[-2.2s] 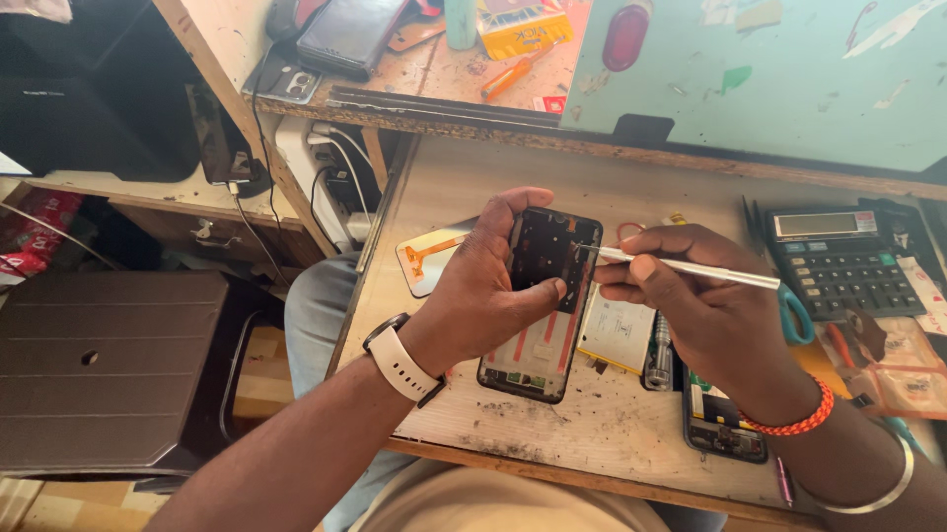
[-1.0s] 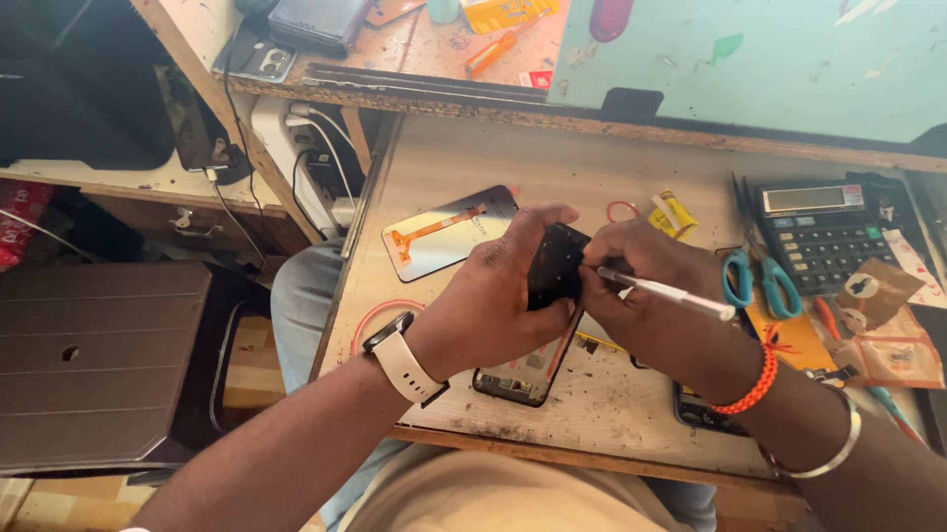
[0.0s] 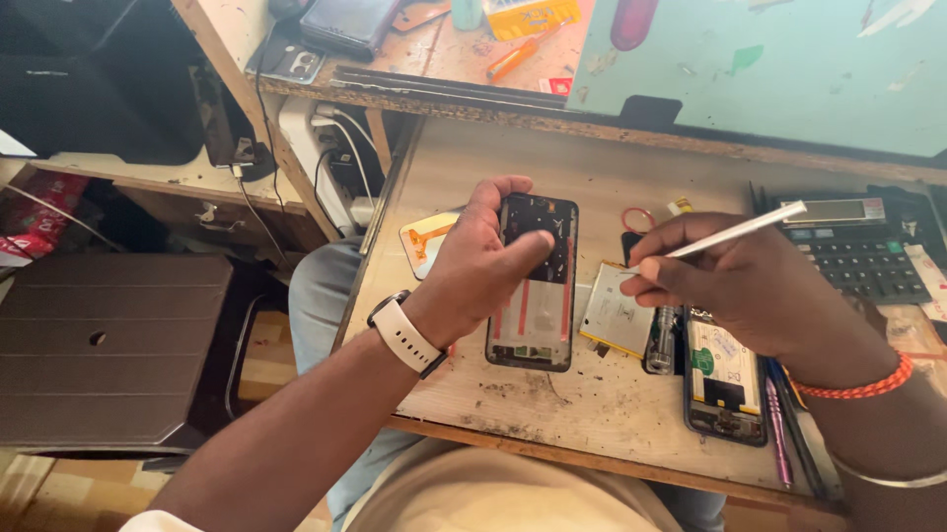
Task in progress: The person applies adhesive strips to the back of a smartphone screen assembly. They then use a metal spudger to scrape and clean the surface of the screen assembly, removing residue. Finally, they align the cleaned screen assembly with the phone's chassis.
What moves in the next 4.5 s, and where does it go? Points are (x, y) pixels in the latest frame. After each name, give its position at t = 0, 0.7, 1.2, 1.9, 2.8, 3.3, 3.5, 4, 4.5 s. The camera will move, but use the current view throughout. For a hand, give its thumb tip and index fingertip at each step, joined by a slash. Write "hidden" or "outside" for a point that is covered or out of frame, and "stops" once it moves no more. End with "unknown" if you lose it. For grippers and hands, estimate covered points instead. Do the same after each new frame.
black smartphone frame with red strips: (533, 282) (547, 293) (549, 295) (548, 291) stops
silver metal scraping knife: (710, 241) (697, 233) (690, 239) (701, 238) (692, 249) stops
left hand: (543, 237)/(533, 189) (566, 275)/(569, 198) (566, 276)/(572, 200) (563, 274)/(567, 195) (565, 275)/(569, 197) (562, 265)/(559, 189) stops
right hand: (652, 262)/(641, 253) (639, 253)/(635, 241) (636, 258)/(630, 252) (640, 253)/(638, 245) (627, 264)/(627, 256) (625, 265)/(628, 250) (630, 261)/(632, 248) (628, 260)/(629, 248) (626, 268)/(628, 252)

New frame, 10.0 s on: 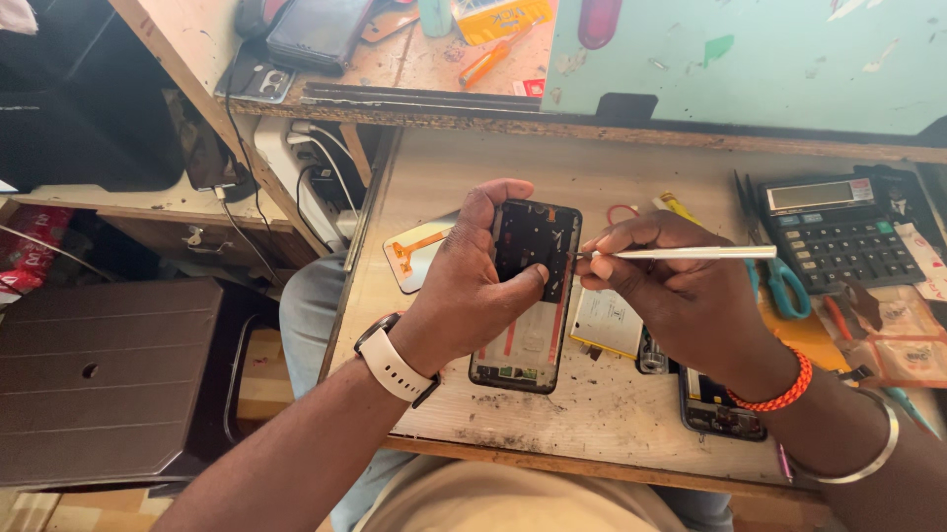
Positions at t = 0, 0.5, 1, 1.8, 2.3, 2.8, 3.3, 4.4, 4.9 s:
black smartphone frame with red strips: (525, 296) (528, 300) (535, 299) (517, 273) (498, 257) (498, 259) (501, 260) (505, 267) (505, 268)
silver metal scraping knife: (676, 253) (664, 232) (671, 275) (685, 268) (625, 344) (585, 353) (581, 362) (616, 334) (613, 331)
left hand: (543, 271)/(533, 193) (544, 278)/(541, 198) (548, 284)/(551, 202) (496, 222)/(487, 180) (470, 214)/(454, 179) (458, 191)/(454, 187) (460, 191)/(460, 191) (476, 195)/(467, 189) (478, 195)/(468, 190)
right hand: (609, 268)/(609, 252) (606, 261)/(600, 259) (580, 285)/(602, 280) (610, 286)/(605, 270) (563, 336)/(570, 320) (543, 348)/(541, 327) (551, 354)/(531, 337) (558, 343)/(555, 324) (559, 343)/(555, 324)

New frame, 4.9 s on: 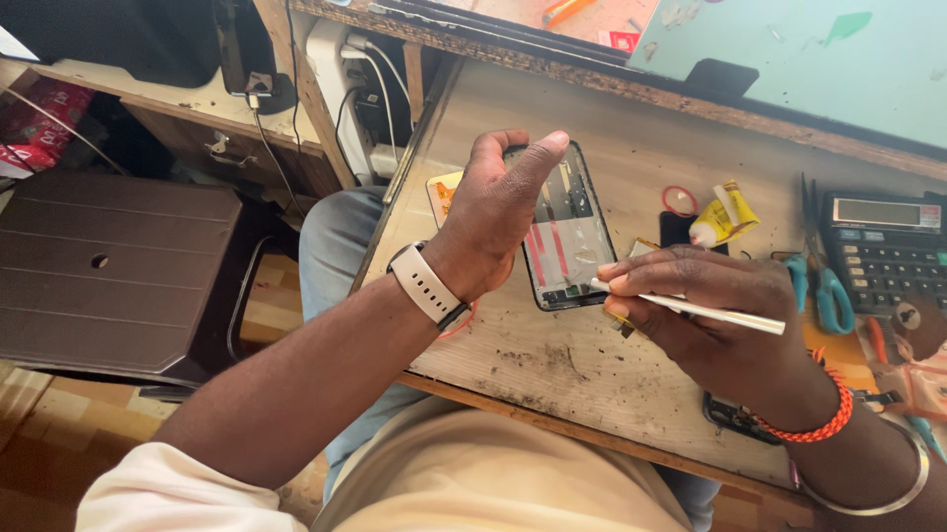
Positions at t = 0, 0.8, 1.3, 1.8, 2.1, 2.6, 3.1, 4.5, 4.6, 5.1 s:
black smartphone frame with red strips: (561, 225) (561, 228) (565, 234) (561, 234) (560, 234) (565, 237) (595, 274) (587, 269) stops
silver metal scraping knife: (681, 304) (682, 303) (673, 305) (676, 314) (657, 320) (710, 279) (715, 242) (680, 248) (708, 230) (693, 232)
left hand: (555, 138)/(534, 136) (559, 141)/(538, 138) (560, 146)/(542, 146) (557, 145)/(539, 147) (555, 143)/(542, 145) (562, 144)/(562, 136) (576, 157)/(616, 167) (581, 159)/(606, 165) (577, 158)/(607, 164) (589, 168)/(612, 170)
right hand: (615, 308)/(618, 287) (618, 307)/(619, 284) (616, 301)/(615, 284) (614, 313)/(613, 297) (608, 316)/(603, 294) (638, 277)/(652, 254) (660, 248)/(660, 233) (662, 256)/(648, 245) (684, 239)/(671, 223) (672, 233)/(657, 227)

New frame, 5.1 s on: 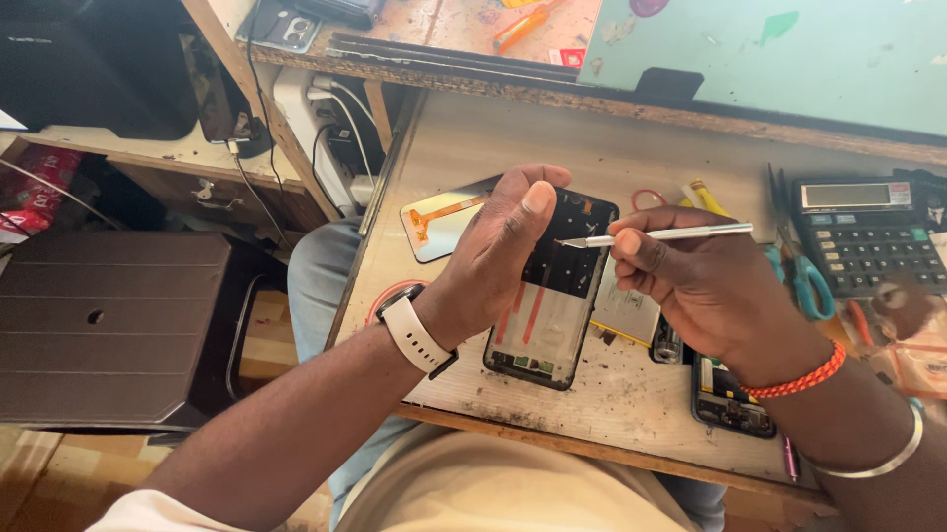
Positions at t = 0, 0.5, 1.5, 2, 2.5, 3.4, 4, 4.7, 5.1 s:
silver metal scraping knife: (654, 235) (659, 242) (687, 255) (686, 265) (680, 271) (680, 270) (679, 271) (674, 255) (676, 273)
left hand: (538, 188)/(569, 184) (550, 206)/(574, 191) (553, 256)/(584, 176) (558, 255)/(587, 177) (554, 255)/(584, 180) (555, 256)/(579, 178) (554, 254)/(579, 176) (557, 256)/(583, 180) (565, 241)/(582, 180)
right hand: (633, 238)/(620, 233) (633, 250)/(616, 238) (637, 264)/(641, 243) (630, 278)/(634, 250) (624, 273)/(631, 249) (626, 272)/(631, 249) (627, 280)/(630, 251) (629, 265)/(626, 246) (621, 281)/(623, 252)

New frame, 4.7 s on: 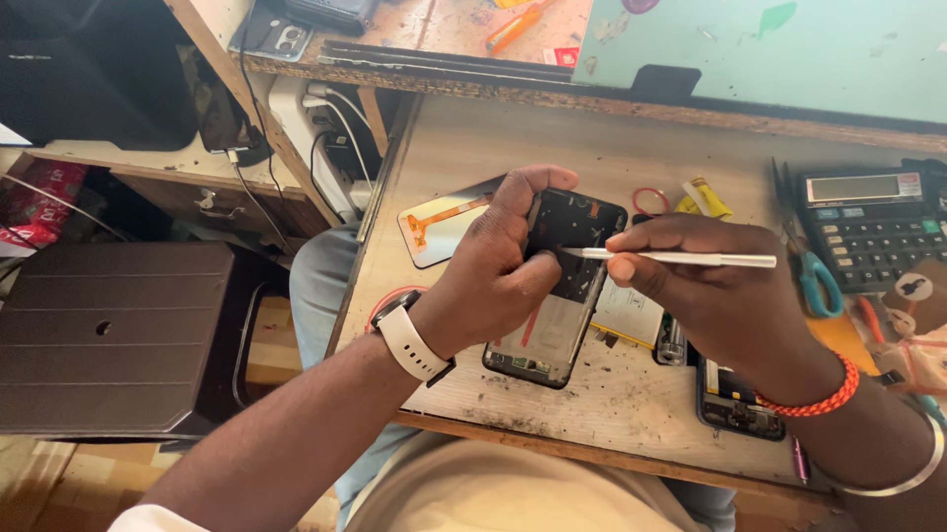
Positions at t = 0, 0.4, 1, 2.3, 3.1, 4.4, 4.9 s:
black smartphone frame with red strips: (555, 288) (557, 289) (560, 292) (560, 291) (578, 306) (563, 258) (539, 249)
silver metal scraping knife: (669, 257) (670, 276) (664, 293) (667, 296) (680, 325) (753, 222) (667, 305)
left hand: (550, 261)/(573, 184) (557, 246)/(572, 183) (551, 260)/(573, 181) (556, 252)/(574, 181) (557, 269)/(593, 200) (537, 215)/(541, 154) (507, 157)/(518, 154)
right hand: (623, 268)/(620, 249) (615, 285)/(616, 256) (613, 286)/(614, 266) (612, 292)/(616, 267) (600, 300)/(616, 276) (674, 235)/(671, 218) (603, 308)/(615, 291)

